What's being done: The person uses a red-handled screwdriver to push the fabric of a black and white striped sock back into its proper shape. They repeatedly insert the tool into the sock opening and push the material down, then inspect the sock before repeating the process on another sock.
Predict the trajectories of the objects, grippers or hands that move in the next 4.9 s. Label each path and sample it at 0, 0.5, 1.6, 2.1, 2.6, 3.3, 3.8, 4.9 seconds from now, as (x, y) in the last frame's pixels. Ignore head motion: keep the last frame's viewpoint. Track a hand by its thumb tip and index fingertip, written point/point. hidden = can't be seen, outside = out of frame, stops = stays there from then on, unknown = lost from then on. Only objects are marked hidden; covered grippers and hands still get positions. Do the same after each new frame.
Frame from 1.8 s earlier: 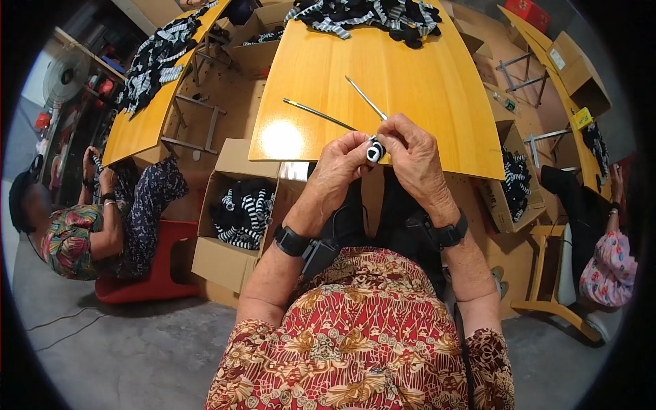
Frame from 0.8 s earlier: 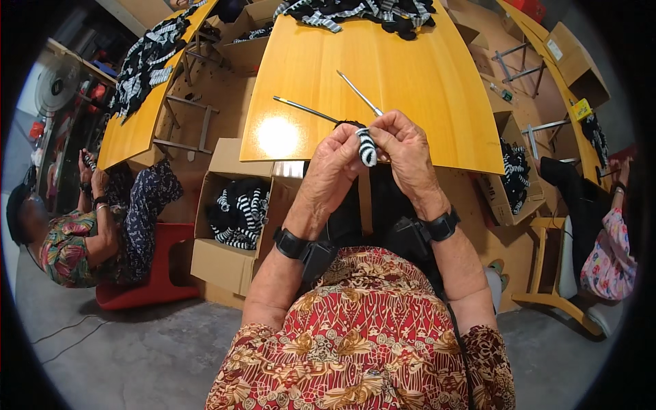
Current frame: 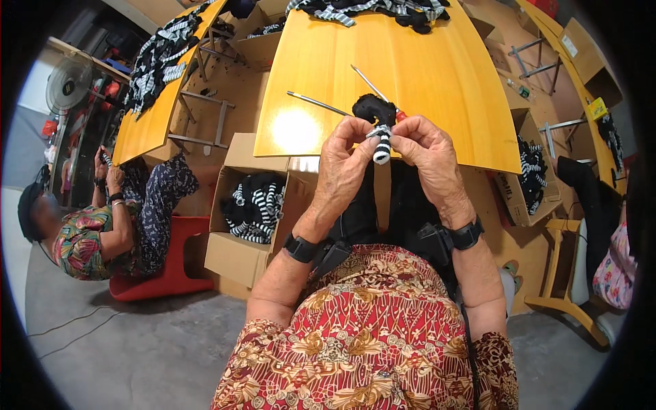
black and white striped sock: (381, 129) (369, 133) (354, 143) (356, 134) (356, 138) (352, 134) stops
left hand: (379, 137)/(375, 133) (369, 136)/(363, 132) (349, 139)/(346, 138) (348, 133)/(344, 131) (346, 136)/(342, 136) (338, 129)/(337, 129) stops
right hand: (394, 137)/(396, 136) (385, 136)/(384, 133) (453, 71)/(420, 42) (450, 67)/(423, 47) (453, 66)/(429, 49) (467, 63)/(433, 46) (445, 70)/(418, 56) (448, 69)/(434, 52)

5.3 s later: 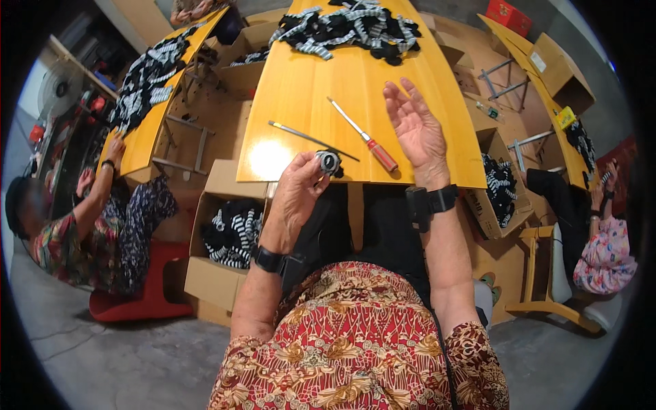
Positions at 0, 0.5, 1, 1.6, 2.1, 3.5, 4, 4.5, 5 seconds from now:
black and white striped sock: (328, 162) (329, 159) (334, 151) (342, 157) (342, 156) (350, 178) (364, 171) (362, 189) (343, 180)
left hand: (317, 158)/(316, 157) (316, 154)/(317, 152) (322, 152)/(320, 149) (335, 152)/(332, 152) (330, 154)/(328, 152) (346, 168)/(340, 163) (355, 165)/(359, 152) (350, 178)/(359, 179) (338, 164)/(341, 168)
right hand: (417, 96)/(404, 81) (430, 92)/(413, 77) (356, 159)/(350, 152) (361, 160)/(363, 160) (358, 156)/(361, 157) (362, 166)/(359, 166) (372, 149)/(374, 155) (365, 165)/(366, 170) (363, 174)/(366, 175)

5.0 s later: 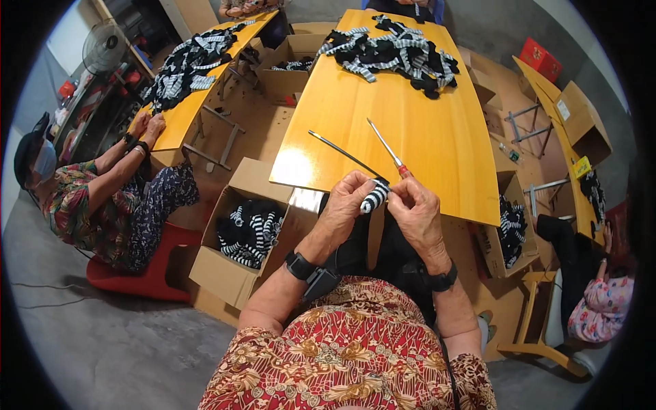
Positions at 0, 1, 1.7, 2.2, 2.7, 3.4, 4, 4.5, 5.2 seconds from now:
black and white striped sock: (374, 197) (395, 195) (400, 176) (300, 106) (340, 157) (315, 151) (314, 142) (329, 138) (345, 119)
red-handled screwdriver: (396, 159) (396, 159) (396, 159) (396, 159) (396, 159) (397, 150) (367, 203) (366, 203) (373, 197)
left hand: (373, 181)/(374, 185) (380, 185)/(383, 184) (388, 186)/(388, 170) (281, 91)/(297, 88) (327, 136)/(336, 133) (301, 136)/(308, 135) (300, 127)/(311, 127) (320, 121)/(331, 114) (325, 105)/(353, 103)
right hand: (394, 194)/(396, 196) (393, 181)/(395, 184) (392, 186)/(393, 178) (417, 149)/(412, 141) (372, 169)/(374, 163) (399, 159)/(403, 152) (387, 227)/(377, 200) (376, 224)/(370, 197) (377, 218)/(373, 191)

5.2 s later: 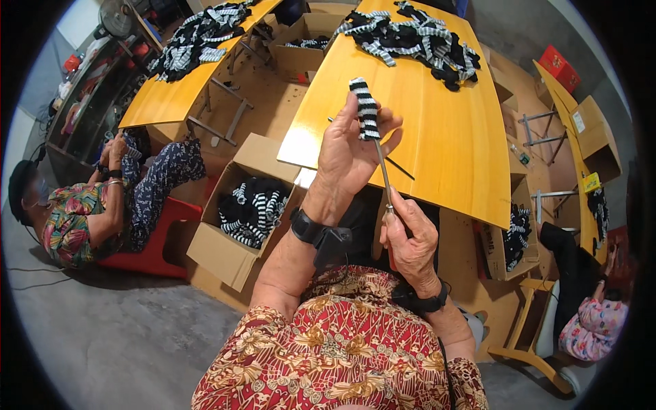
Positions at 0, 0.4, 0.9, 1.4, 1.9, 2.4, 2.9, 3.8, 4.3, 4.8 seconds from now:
black and white striped sock: (366, 110) (357, 103) (367, 101) (356, 112) (380, 107) (391, 124) (382, 140) (365, 152) (362, 150) (369, 149)
red-handled screwdriver: (388, 197) (384, 188) (396, 187) (393, 201) (399, 195) (413, 192) (411, 211) (407, 212) (396, 215) (398, 217)
left hand: (346, 93)/(375, 94) (331, 82)/(359, 73) (354, 96)/(396, 94) (353, 99)/(382, 108) (366, 104)/(396, 107) (400, 145)/(410, 154) (371, 134)/(377, 116) (323, 105)/(347, 98) (325, 105)/(336, 104) (331, 105)/(333, 108)
right hand: (391, 218)/(389, 190) (390, 211)/(386, 184) (400, 209)/(395, 183) (396, 235)/(397, 198) (402, 225)/(402, 196) (424, 205)/(416, 184) (403, 215)/(412, 197) (413, 220)/(406, 195) (404, 232)/(404, 208) (407, 231)/(405, 208)

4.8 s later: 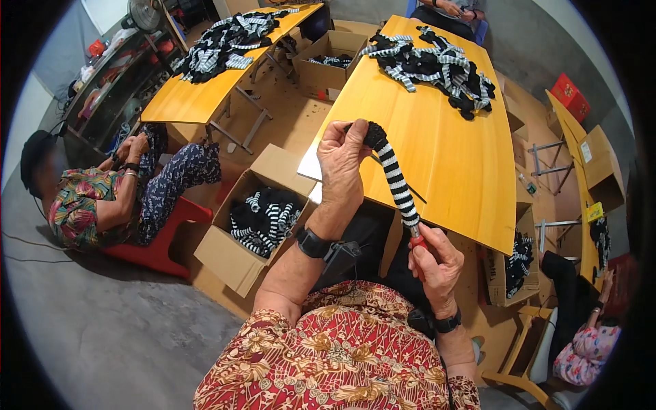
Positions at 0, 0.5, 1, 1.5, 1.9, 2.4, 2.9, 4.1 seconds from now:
black and white striped sock: (391, 168) (386, 156) (377, 148) (384, 155) (410, 179) (412, 183) (413, 178) (416, 171)
red-handled screwdriver: (414, 232) (413, 222) (406, 215) (420, 214) (438, 235) (440, 239) (433, 243) (429, 233)
left hand: (360, 123)/(361, 127) (352, 125)/(355, 130) (358, 122)/(364, 114) (380, 137)/(384, 147) (413, 185)/(402, 201) (390, 140)/(400, 132) (383, 129)/(386, 126) (392, 144)/(386, 140)
right hand: (419, 248)/(419, 226) (420, 248)/(418, 224) (412, 243)/(411, 219) (431, 235)/(424, 215) (450, 237)/(439, 220) (440, 249)/(439, 226) (434, 256)/(439, 233) (427, 247)/(434, 225)

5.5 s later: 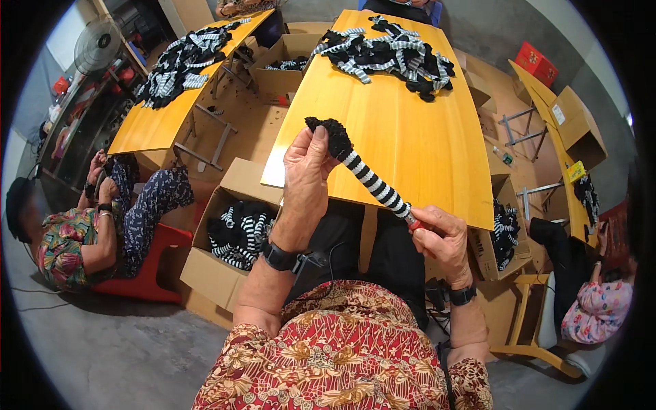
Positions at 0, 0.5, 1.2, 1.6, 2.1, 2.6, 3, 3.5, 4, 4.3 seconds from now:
black and white striped sock: (356, 165) (361, 165) (369, 159) (358, 165) (369, 166) (372, 155) (366, 170) (375, 186) (367, 179) (368, 179)
red-handled screwdriver: (410, 218) (400, 218) (411, 218) (415, 219) (414, 225) (403, 225) (415, 230) (418, 240) (411, 245) (409, 245)
left hand: (319, 131)/(331, 126) (328, 140)/(324, 137) (330, 130)/(324, 107) (326, 124)/(338, 120) (336, 128)/(346, 118) (349, 131)/(339, 102) (335, 156)/(340, 138) (340, 166)/(346, 152) (332, 168)/(340, 150) (339, 158)/(343, 145)
right hand: (420, 234)/(412, 212) (407, 233)/(402, 211) (413, 232)/(412, 209) (428, 238)/(422, 214) (422, 240)/(417, 217) (405, 236)/(409, 212) (421, 241)/(419, 217) (427, 257)/(425, 234) (413, 258)/(414, 236) (412, 255)/(413, 233)

